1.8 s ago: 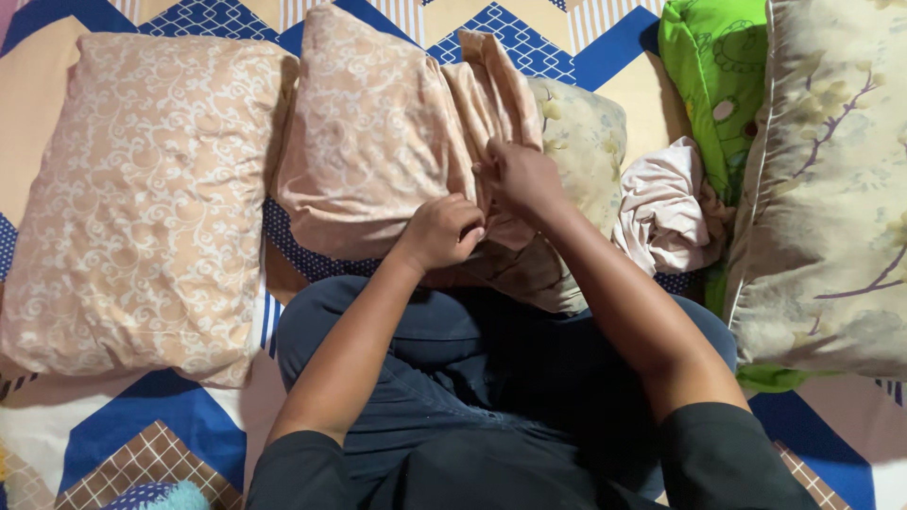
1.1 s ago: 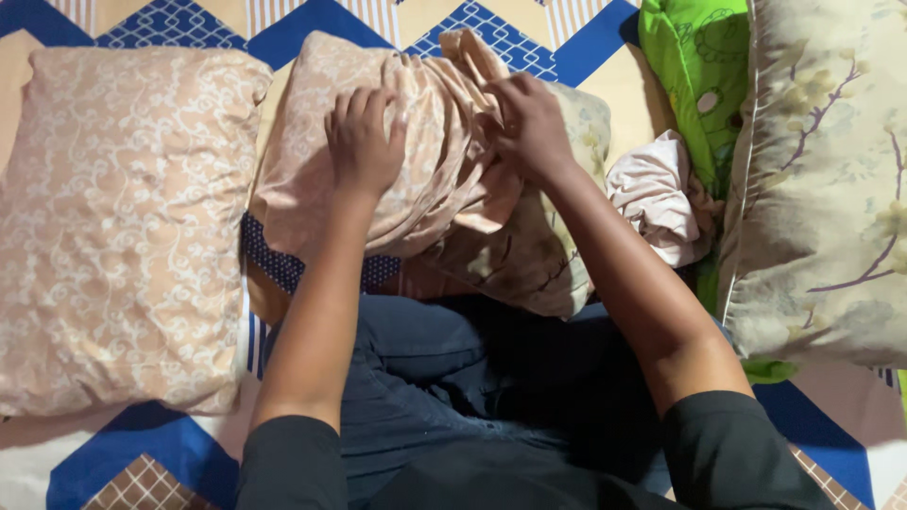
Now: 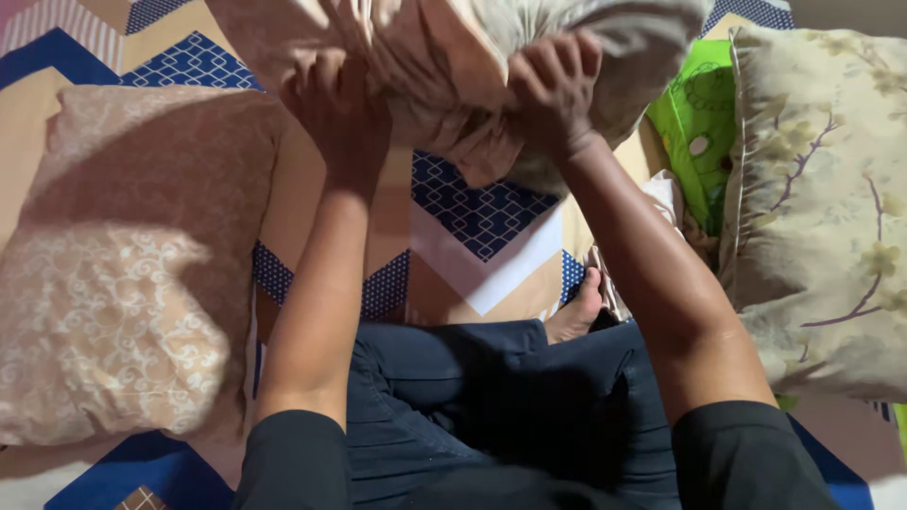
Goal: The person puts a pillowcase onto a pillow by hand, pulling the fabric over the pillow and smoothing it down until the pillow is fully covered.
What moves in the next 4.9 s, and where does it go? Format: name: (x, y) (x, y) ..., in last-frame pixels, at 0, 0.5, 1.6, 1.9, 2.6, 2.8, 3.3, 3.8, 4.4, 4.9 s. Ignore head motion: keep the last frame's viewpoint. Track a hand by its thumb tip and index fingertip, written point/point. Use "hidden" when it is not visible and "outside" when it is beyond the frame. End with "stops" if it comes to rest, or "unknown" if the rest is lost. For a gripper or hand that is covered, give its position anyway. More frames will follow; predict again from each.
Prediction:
peach swirl-patterned pillowcase: (390, 64) (345, 164) (358, 174) (365, 167) (356, 172) (354, 166) (336, 177) (339, 179) (347, 175) (360, 168)
small beige floral pillow: (588, 57) (504, 188) (527, 208) (530, 208) (522, 214) (516, 212) (518, 217) (522, 214) (526, 219) (533, 222)
left hand: (366, 77)/(366, 69) (415, 187)/(394, 163) (465, 236)/(452, 229) (388, 187)/(357, 176) (430, 198)/(415, 178) (427, 199)/(423, 181) (432, 166)/(408, 146) (419, 160)/(401, 158) (468, 204)/(457, 189) (442, 208)/(439, 193)
right hand: (505, 96)/(512, 63) (443, 292)/(434, 280) (474, 200)/(473, 204) (491, 190)/(492, 198) (477, 163)/(478, 168) (462, 135)/(473, 127) (440, 197)/(447, 169) (449, 184)/(453, 178) (475, 164)/(485, 148) (497, 151)/(508, 139)

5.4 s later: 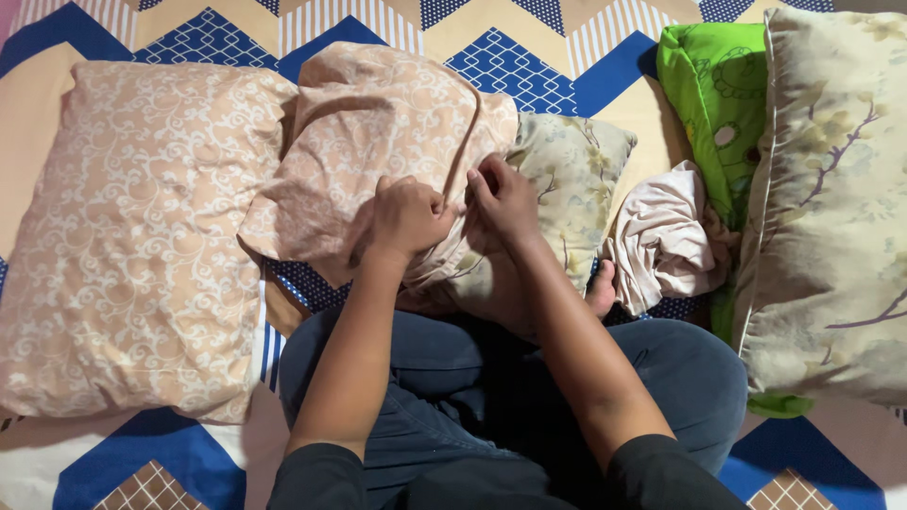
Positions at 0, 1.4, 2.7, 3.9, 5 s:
peach swirl-patterned pillowcase: (385, 156) (373, 151) (398, 159) (407, 152) (394, 172)
small beige floral pillow: (550, 210) (543, 200) (558, 201) (563, 185) (560, 189)
left hand: (461, 206)/(438, 216) (438, 198)/(415, 179) (413, 191)/(396, 175) (442, 225)/(445, 204) (447, 222)/(423, 219)
right hand: (473, 169)/(480, 172) (470, 222)/(474, 208) (519, 214)/(521, 224) (503, 265)/(514, 243) (501, 224)/(525, 221)

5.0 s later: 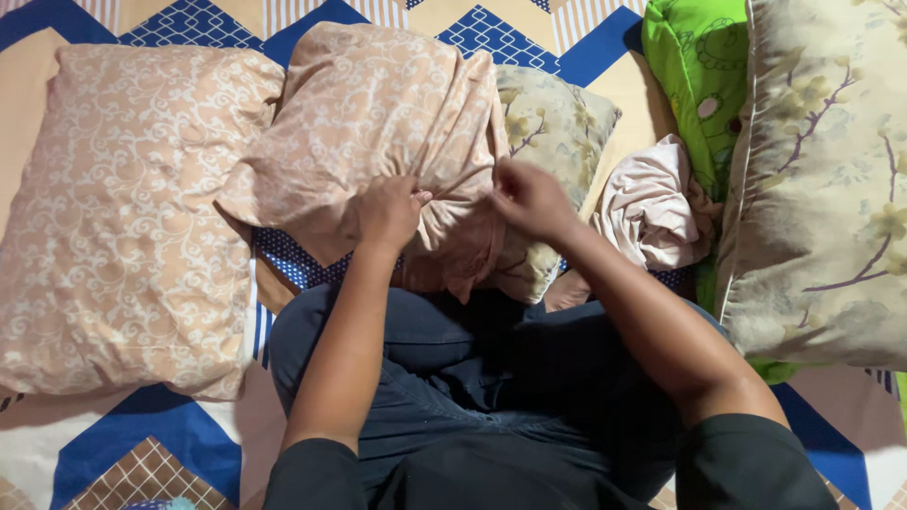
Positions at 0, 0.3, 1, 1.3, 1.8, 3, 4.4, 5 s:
peach swirl-patterned pillowcase: (383, 144) (383, 141) (413, 168) (425, 174) (436, 175) (420, 183) (408, 181) (419, 200)
small beige floral pillow: (546, 159) (555, 160) (583, 189) (580, 171) (589, 209) (583, 138) (566, 138) (581, 152)
left hand: (436, 194)/(413, 191) (460, 207)/(440, 211) (469, 206)/(459, 208) (463, 123)/(440, 97) (458, 143)/(448, 135) (404, 119)/(400, 122) (352, 119)/(322, 92) (360, 117)/(358, 111)
right hand: (489, 194)/(513, 193) (472, 237)/(458, 203) (519, 122)/(539, 118) (525, 119)/(528, 132) (579, 107)/(587, 115) (431, 99)/(416, 83) (394, 74)/(408, 82) (442, 101)/(440, 113)

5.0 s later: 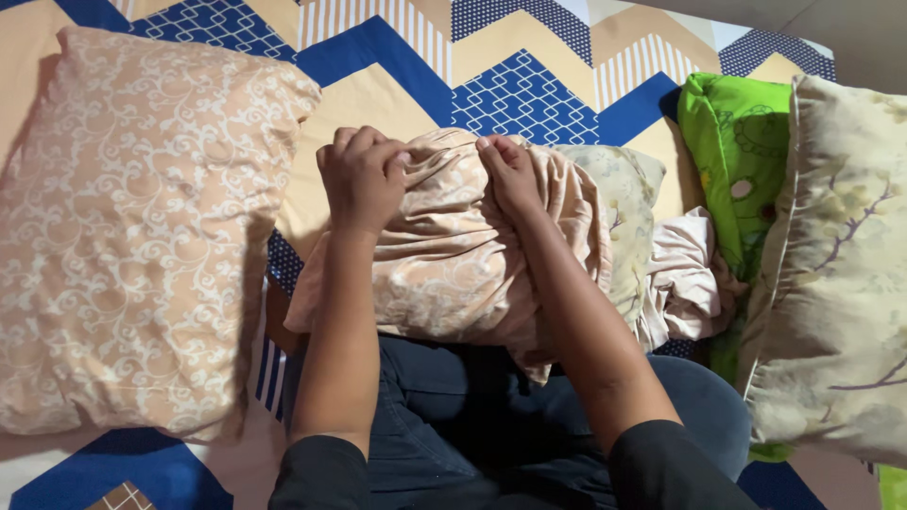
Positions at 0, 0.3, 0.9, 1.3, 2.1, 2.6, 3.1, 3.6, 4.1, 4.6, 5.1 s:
peach swirl-patterned pillowcase: (451, 244) (443, 253) (448, 247) (450, 249) (452, 240) (439, 221) (439, 219) (460, 216) (447, 208) (451, 202) (455, 205)
small beige floral pillow: (626, 220) (618, 224) (614, 228) (615, 232) (621, 230) (610, 220) (608, 222) (588, 308) (615, 224) (618, 216) (631, 231)
left hand: (405, 157)/(403, 150) (384, 119)/(381, 122) (414, 152)/(404, 150) (420, 162)/(406, 155) (435, 170)/(424, 145) (417, 198)/(405, 179) (451, 198)/(444, 199) (427, 203)/(419, 200) (432, 209)/(432, 199) (328, 209)/(325, 208) (461, 239)/(456, 220)
right hand: (482, 142)/(478, 153) (476, 164)/(473, 175) (478, 173)/(477, 184) (480, 172)/(481, 184) (478, 167)/(477, 178) (483, 184)/(486, 159) (493, 200)/(500, 202) (597, 169)/(600, 167) (488, 216)/(489, 167) (508, 184)/(512, 189) (563, 161)/(591, 138)

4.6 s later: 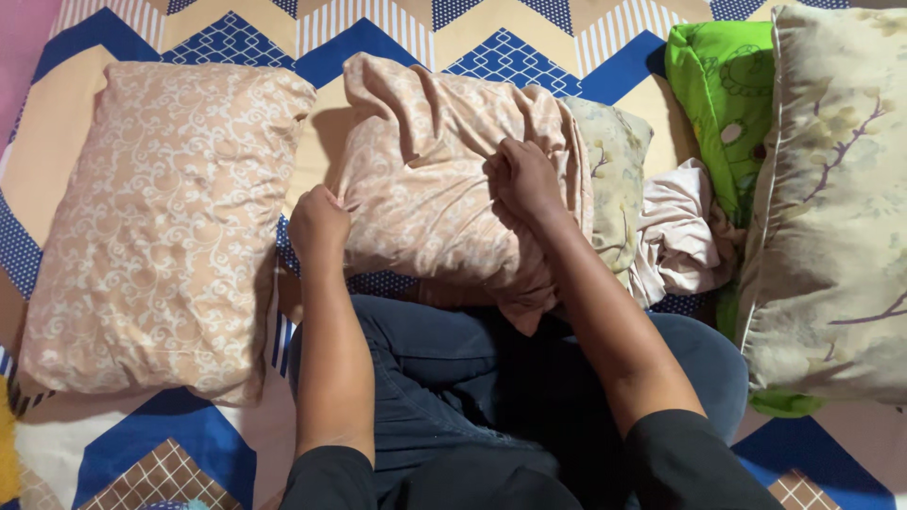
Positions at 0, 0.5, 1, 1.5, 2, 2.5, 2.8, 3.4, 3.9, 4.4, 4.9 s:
peach swirl-patterned pillowcase: (446, 184) (447, 185) (467, 182) (453, 198) (445, 80) (353, 112) (353, 110) (354, 114) (379, 120) (393, 129) (382, 127)
small beige floral pillow: (614, 181) (623, 193) (602, 274) (611, 203) (665, 99) (520, 107) (521, 106) (507, 133) (527, 150) (532, 181) (515, 201)
left hand: (335, 203)/(333, 203) (454, 216)/(447, 198) (512, 251)/(515, 213) (482, 150)/(479, 82) (454, 102)/(457, 103) (411, 186)/(409, 184) (461, 172)/(431, 149) (421, 165)/(406, 161) (473, 203)/(461, 195) (494, 226)/(476, 221) (486, 192)/(489, 180)
right hand: (497, 160)/(502, 165) (551, 132)/(574, 105) (592, 128)/(605, 131) (534, 178)/(552, 125) (567, 129)/(570, 130) (488, 221)/(477, 212) (535, 136)/(576, 112) (496, 191)/(505, 166) (495, 220)/(498, 210) (542, 144)/(583, 125) (529, 183)/(564, 138)

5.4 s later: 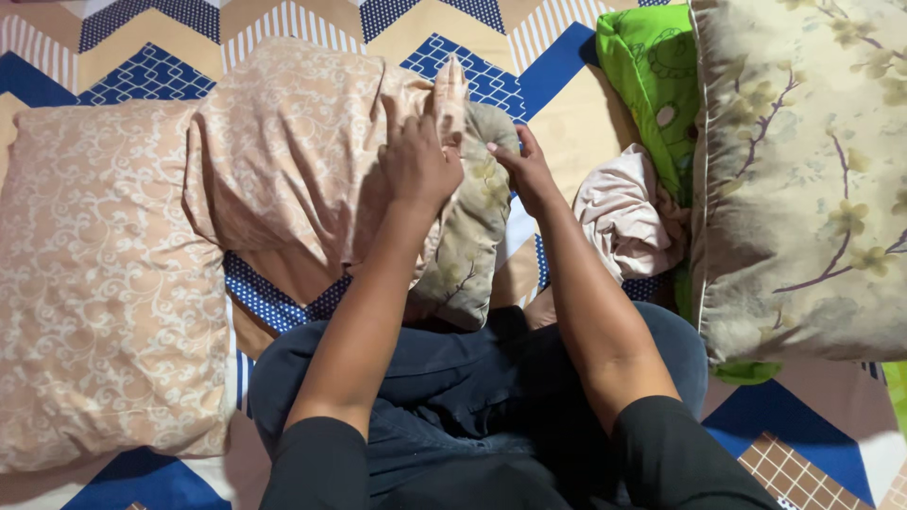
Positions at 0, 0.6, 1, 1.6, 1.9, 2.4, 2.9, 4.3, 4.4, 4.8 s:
peach swirl-patterned pillowcase: (323, 153) (352, 156) (353, 157) (358, 157) (352, 151) (353, 151) (371, 162) (395, 166) stops
small beige floral pillow: (468, 220) (473, 275) (475, 293) (473, 264) (472, 249) (463, 242) hidden hidden hidden hidden
left hand: (461, 145)/(428, 117) (489, 192)/(492, 164) (490, 230)/(504, 200) (442, 237)/(453, 222) (438, 228)/(430, 200) (416, 211)/(401, 174) (475, 267)/(474, 235) (476, 260)/(477, 223) (478, 258)/(483, 221) (486, 246)/(490, 216)
right hand: (491, 147)/(500, 135) (519, 127)/(514, 110) (504, 134)/(524, 133) (540, 126)/(545, 123) (540, 141)/(548, 130) (481, 257)/(500, 268) (486, 211)/(482, 202) (527, 153)/(507, 148) (543, 159)/(520, 157) (539, 186)/(528, 183)

